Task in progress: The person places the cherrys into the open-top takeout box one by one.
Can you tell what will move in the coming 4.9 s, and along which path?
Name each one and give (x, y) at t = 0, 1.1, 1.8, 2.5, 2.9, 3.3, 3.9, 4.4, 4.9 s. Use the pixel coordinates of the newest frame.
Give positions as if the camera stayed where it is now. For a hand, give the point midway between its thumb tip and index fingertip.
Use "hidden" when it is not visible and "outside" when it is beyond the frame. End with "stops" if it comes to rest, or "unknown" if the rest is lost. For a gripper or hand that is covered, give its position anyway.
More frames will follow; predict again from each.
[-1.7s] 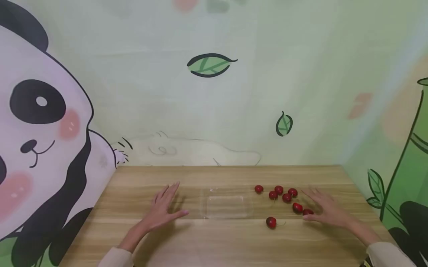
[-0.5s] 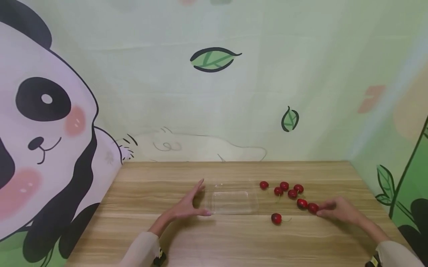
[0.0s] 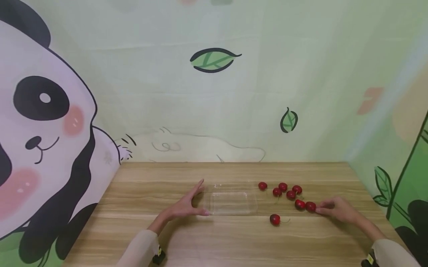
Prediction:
red cherry: (310, 207) (277, 190) (233, 196) (217, 208) stops
right hand: (305, 204) (274, 188) (236, 193) (220, 204) (218, 203) (235, 193) (270, 208) (272, 212) (272, 211)

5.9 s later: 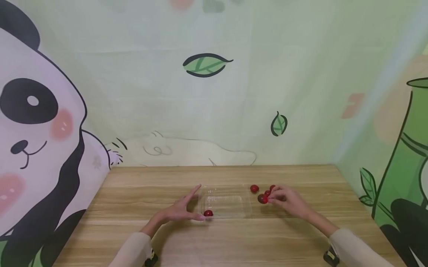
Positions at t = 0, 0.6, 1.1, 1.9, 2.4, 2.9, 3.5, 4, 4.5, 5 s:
red cherry: (263, 199) (240, 199) (222, 198) (209, 206) stops
right hand: (262, 196) (241, 197) (224, 196) (212, 201) (226, 189) (256, 185) (251, 186) stops

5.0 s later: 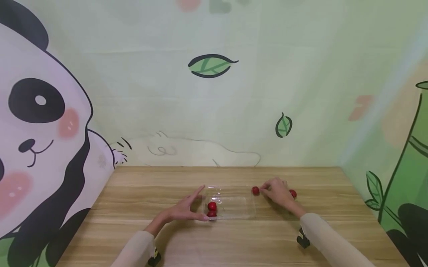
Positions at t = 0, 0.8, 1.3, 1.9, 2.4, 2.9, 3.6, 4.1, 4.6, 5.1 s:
red cherry: (255, 191) (258, 183) (241, 183) (218, 194) (215, 199) stops
right hand: (255, 186) (257, 179) (242, 180) (221, 188) (218, 193) (226, 189) (279, 186) (289, 189) (289, 189) (286, 186)

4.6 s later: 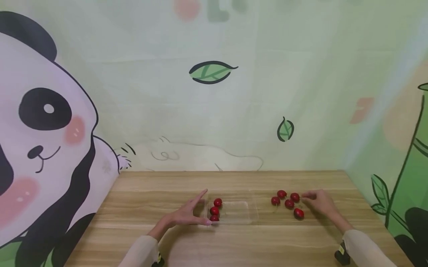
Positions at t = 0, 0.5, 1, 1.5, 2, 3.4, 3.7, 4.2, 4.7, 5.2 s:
red cherry: (295, 197) (293, 196) (295, 193) (278, 188) (243, 198) (228, 216) stops
right hand: (293, 193) (290, 190) (291, 188) (275, 183) (243, 190) (251, 187) (272, 184) (277, 190) stops

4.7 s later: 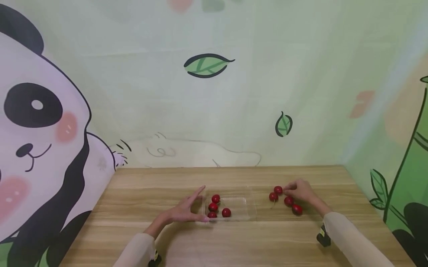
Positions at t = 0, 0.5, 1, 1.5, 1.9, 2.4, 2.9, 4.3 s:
red cherry: (278, 191) (278, 187) (253, 182) (228, 198) (229, 205) (231, 198) stops
red cherry: (274, 197) (274, 197) (274, 197) (274, 197) (274, 197) (274, 197) (274, 197) (261, 188)
right hand: (276, 187) (276, 185) (252, 181) (232, 192) (231, 198) (250, 187) (266, 195) (261, 186)

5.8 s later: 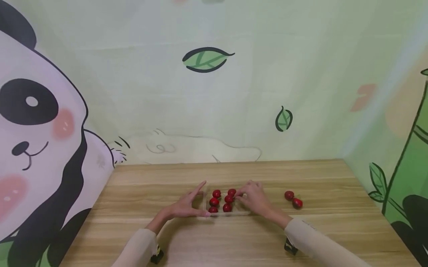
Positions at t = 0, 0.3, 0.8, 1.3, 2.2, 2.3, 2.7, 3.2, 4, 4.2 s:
red cherry: (298, 203) (298, 203) (298, 203) (298, 203) (298, 203) (297, 204) (294, 200) (294, 196) (257, 190) (245, 190)
right hand: (231, 193) (231, 194) (251, 181) (279, 182) (289, 193) (289, 193) (291, 194) (291, 191) (257, 184) (247, 185)

